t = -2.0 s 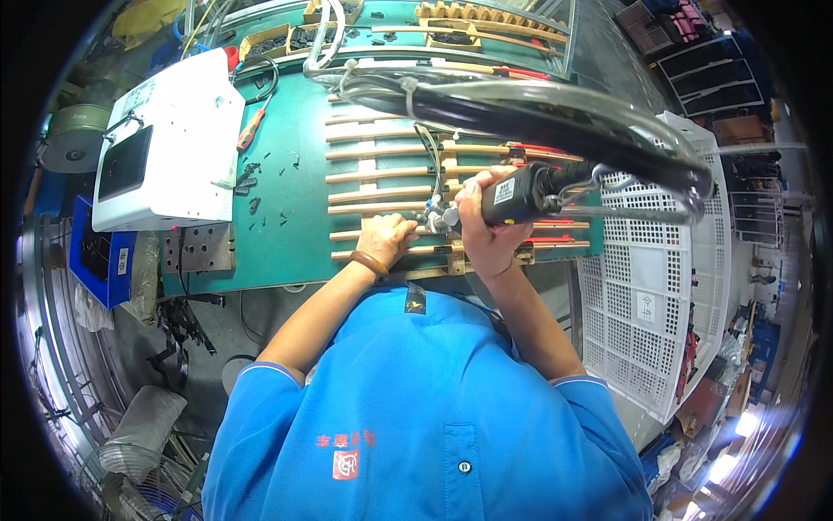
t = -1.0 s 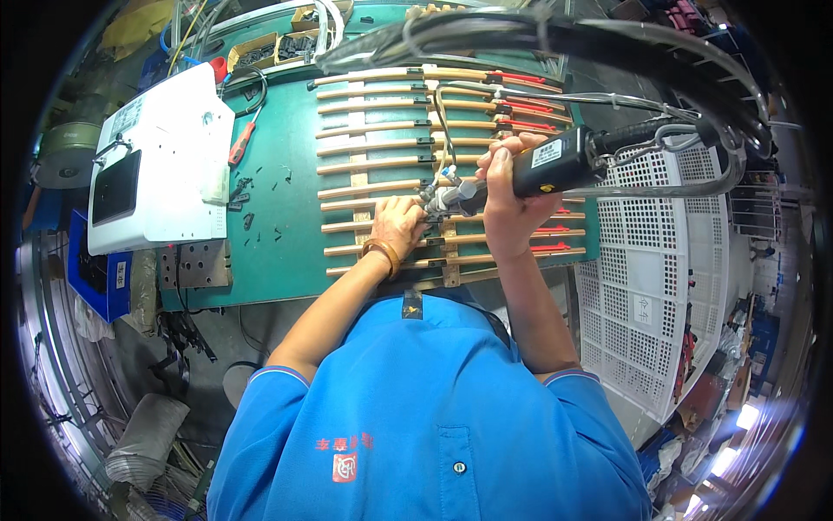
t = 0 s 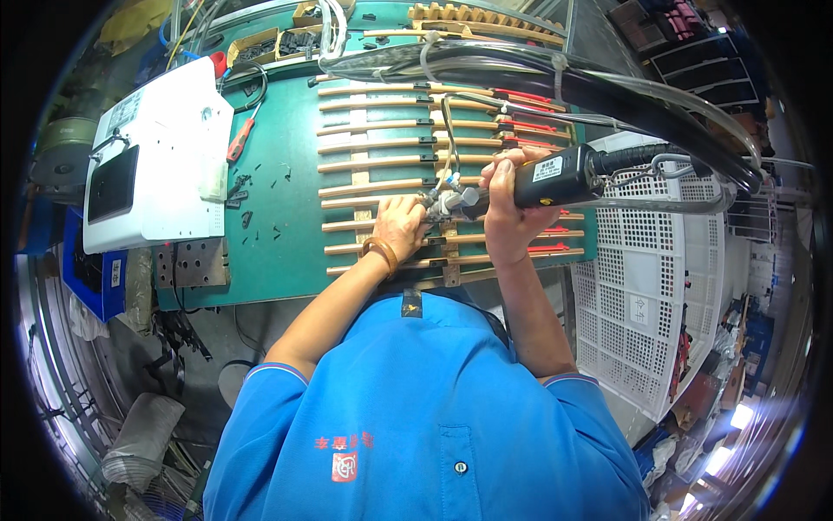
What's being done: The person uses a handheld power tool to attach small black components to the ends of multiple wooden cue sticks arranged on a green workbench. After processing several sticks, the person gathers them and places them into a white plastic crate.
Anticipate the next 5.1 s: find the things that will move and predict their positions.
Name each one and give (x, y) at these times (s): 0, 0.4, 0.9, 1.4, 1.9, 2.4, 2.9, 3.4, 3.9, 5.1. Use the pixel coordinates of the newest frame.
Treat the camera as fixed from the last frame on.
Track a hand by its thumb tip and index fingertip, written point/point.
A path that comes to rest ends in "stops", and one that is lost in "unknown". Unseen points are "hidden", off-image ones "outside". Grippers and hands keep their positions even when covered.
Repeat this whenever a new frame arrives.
left hand: (427, 226)/(421, 217) (426, 226)/(420, 217) (402, 227)/(401, 219) (403, 224)/(402, 217) (404, 223)/(402, 217) (405, 221)/(402, 215) (408, 221)/(406, 214) (404, 221)/(402, 214) (409, 223)/(407, 208) (427, 205)/(424, 193)
right hand: (495, 167)/(521, 150) (496, 168)/(515, 157) (464, 176)/(486, 155) (461, 181)/(484, 162) (465, 193)/(486, 174) (464, 200)/(480, 182) (477, 187)/(494, 167) (465, 179)/(484, 159) (561, 101)/(589, 69) (507, 135)/(532, 111)

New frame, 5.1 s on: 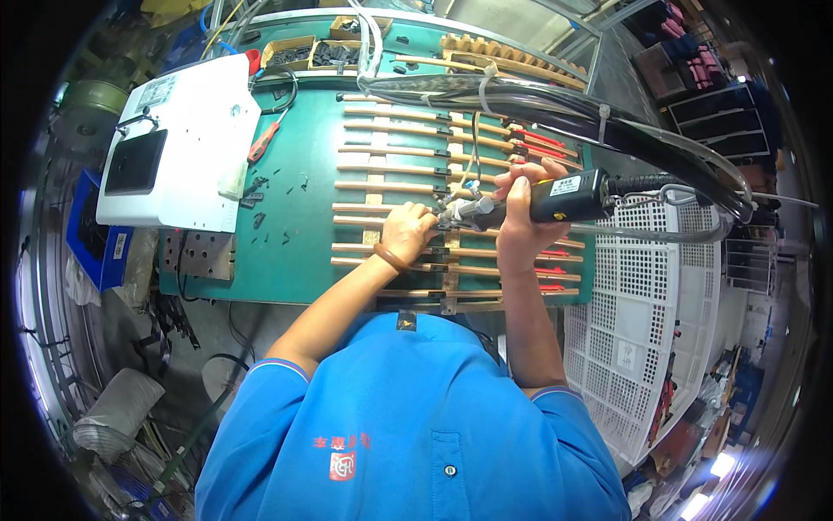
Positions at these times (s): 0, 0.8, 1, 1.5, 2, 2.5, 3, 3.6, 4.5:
left hand: (434, 233)/(433, 222) (432, 236)/(429, 225) (418, 236)/(417, 226) (416, 234)/(416, 225) (416, 233)/(416, 225) (420, 222)/(421, 210) (433, 218)/(429, 207) stops
right hand: (519, 181)/(544, 161) (502, 188)/(525, 167) (493, 188)/(514, 171) (483, 191)/(490, 185) (474, 189)/(490, 177) (551, 146)/(574, 123) (517, 156)/(540, 139) (505, 167)/(522, 150) (510, 167)/(515, 158)

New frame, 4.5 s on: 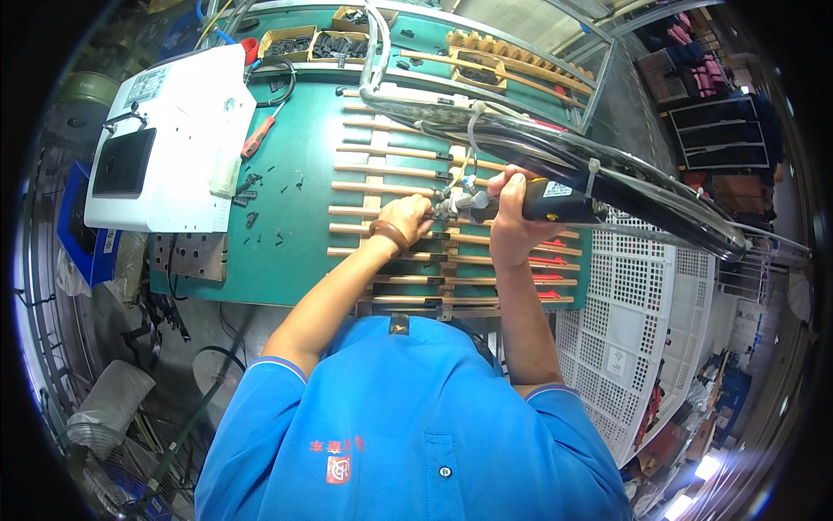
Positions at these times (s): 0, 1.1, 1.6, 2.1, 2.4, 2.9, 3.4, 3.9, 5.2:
left hand: (429, 222)/(427, 213) (418, 221)/(416, 211) (430, 201)/(432, 184) (432, 201)/(431, 192) (429, 203)/(428, 193) (413, 196)/(412, 194) (417, 191)/(417, 189) (412, 196)/(411, 191) (380, 183)/(374, 168)
right hand: (517, 179)/(523, 171) (486, 186)/(500, 172) (541, 142)/(565, 128) (517, 157)/(523, 149) (510, 157)/(526, 144) (485, 151)/(506, 137) (490, 158)/(500, 149) (504, 151)/(525, 136) (562, 97)/(569, 86)

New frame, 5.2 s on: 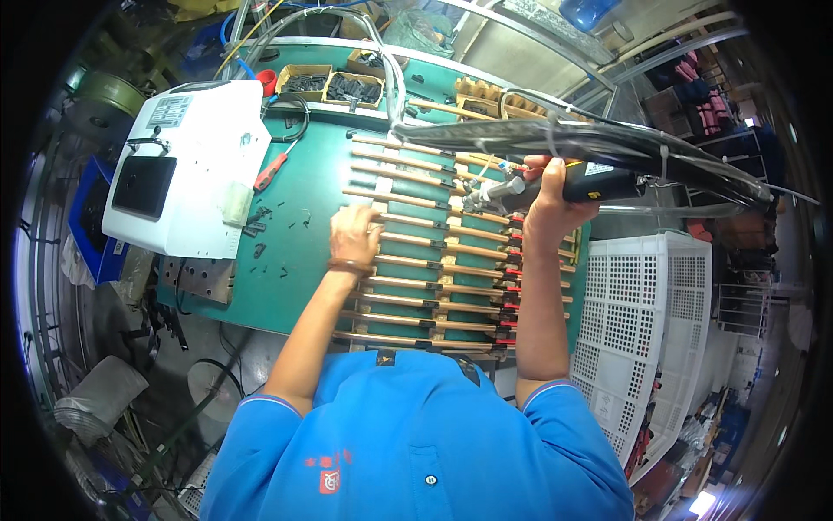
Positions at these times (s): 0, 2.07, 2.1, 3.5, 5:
left hand: (381, 229)/(376, 215) (412, 204)/(412, 201) (417, 209)/(417, 206) (435, 228)/(432, 219) (411, 225)/(403, 218)
right hand: (550, 162)/(557, 150) (528, 174)/(540, 162) (523, 175)/(534, 164) (506, 183)/(538, 176) (514, 194)/(504, 171)

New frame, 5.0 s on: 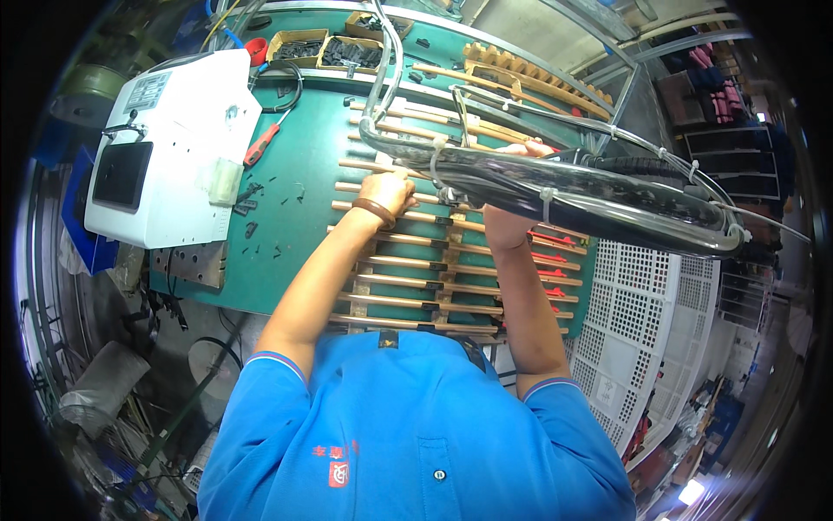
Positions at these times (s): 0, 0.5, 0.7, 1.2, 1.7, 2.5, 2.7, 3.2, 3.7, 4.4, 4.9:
left hand: (417, 199)/(408, 192) (417, 200)/(409, 194) (417, 202)/(409, 192) (437, 182)/(436, 166) (438, 191)/(435, 182) (437, 196)/(435, 186) (443, 191)/(442, 182) (418, 176)/(416, 170) (421, 186)/(423, 172) (421, 185)/(417, 178) (436, 158)/(436, 147)
right hand: (537, 176)/(527, 149) (493, 175)/(511, 152) (517, 157)/(536, 140) (575, 129)/(583, 121) (542, 139)/(560, 127) (533, 141)/(552, 132) (528, 143)/(546, 132) (503, 136)/(524, 128) (498, 135)/(518, 122) (491, 125)/(516, 112) (574, 94)/(584, 85)

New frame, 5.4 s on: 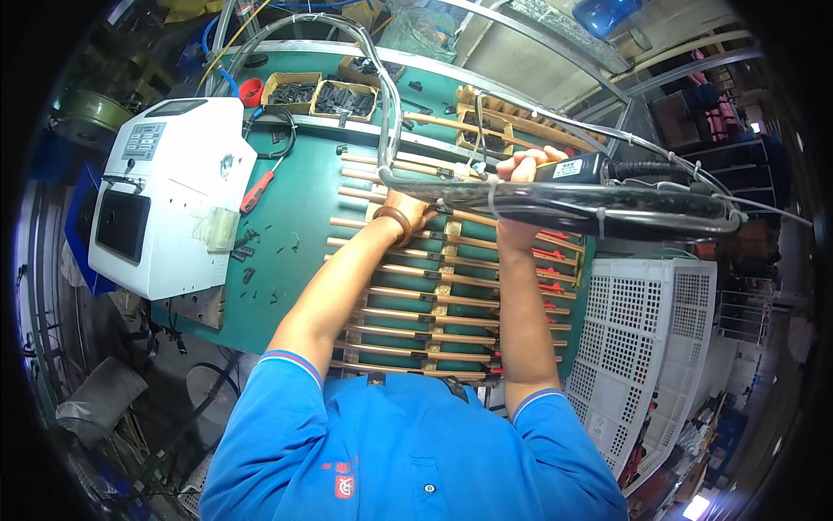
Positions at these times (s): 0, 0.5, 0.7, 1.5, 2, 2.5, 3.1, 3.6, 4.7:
left hand: (435, 214)/(432, 204) (434, 212)/(430, 205) (437, 212)/(433, 204) (415, 204)/(409, 200) (416, 200)/(416, 201) (417, 204)/(415, 198) (444, 189)/(440, 186) (435, 202)/(435, 197) (415, 188)/(411, 186)
right hand: (526, 161)/(546, 149) (518, 159)/(543, 146) (516, 162)/(542, 149) (502, 158)/(513, 144) (475, 147)/(493, 130) (493, 151)/(505, 130) (540, 136)/(563, 130) (523, 137)/(536, 127) (484, 147)/(509, 129)

